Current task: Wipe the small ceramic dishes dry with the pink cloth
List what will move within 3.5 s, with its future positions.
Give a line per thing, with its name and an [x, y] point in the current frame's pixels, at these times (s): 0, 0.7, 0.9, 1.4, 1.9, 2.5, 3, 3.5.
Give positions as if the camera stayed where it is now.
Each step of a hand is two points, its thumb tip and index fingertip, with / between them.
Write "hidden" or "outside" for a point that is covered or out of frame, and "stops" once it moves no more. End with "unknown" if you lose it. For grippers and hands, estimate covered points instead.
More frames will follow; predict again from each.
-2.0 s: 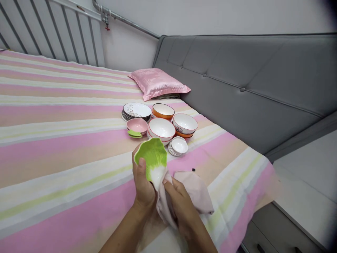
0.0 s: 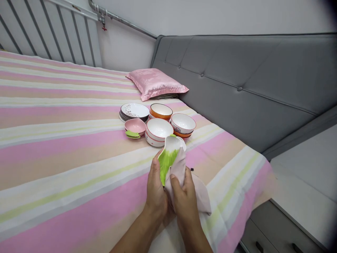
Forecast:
green and white leaf-shaped ceramic dish: [170, 157] [187, 179] [189, 181] [187, 179] [177, 163] [176, 157] [181, 180] [174, 190]
pale pink cloth: [185, 180] [197, 181] [201, 183] [196, 181] [188, 186] [175, 188] [197, 183] [188, 183]
left hand: [156, 160]/[166, 151] [183, 168]/[191, 161] [186, 170]/[194, 166] [182, 169]/[189, 161] [164, 162]/[172, 153] [165, 162]/[166, 149] [175, 161]/[187, 166] [178, 168]/[185, 180]
right hand: [174, 174]/[177, 162] [203, 167]/[202, 165] [209, 167]/[206, 164] [205, 168]/[202, 160] [181, 171]/[183, 161] [181, 171]/[180, 164] [201, 167]/[198, 170] [192, 168]/[188, 172]

